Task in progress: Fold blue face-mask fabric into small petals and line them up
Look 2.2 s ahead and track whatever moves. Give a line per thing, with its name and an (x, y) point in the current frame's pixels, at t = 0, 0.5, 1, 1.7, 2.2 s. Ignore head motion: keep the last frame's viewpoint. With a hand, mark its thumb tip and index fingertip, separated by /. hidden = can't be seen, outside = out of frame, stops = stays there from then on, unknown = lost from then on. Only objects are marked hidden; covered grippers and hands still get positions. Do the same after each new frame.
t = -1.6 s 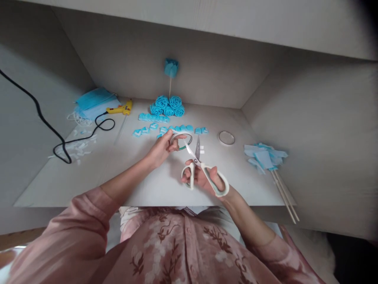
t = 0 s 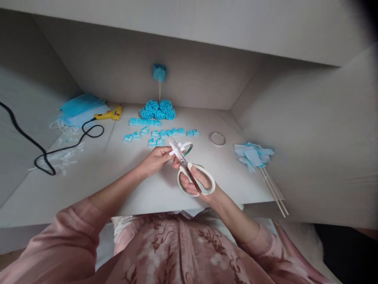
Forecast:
white-handled scissors: (189, 170) (181, 179) (189, 176) (176, 199) (191, 180)
white tape roll with green core: (185, 150) (176, 153) (174, 164) (168, 143) (171, 149)
left hand: (178, 153)/(177, 161) (176, 146)/(175, 150) (178, 154)/(181, 160) (171, 141)/(168, 141) (168, 142)/(174, 140)
right hand: (190, 166)/(175, 169) (178, 182)/(167, 177) (193, 174)/(175, 182) (167, 209)/(164, 195) (189, 185)/(181, 185)

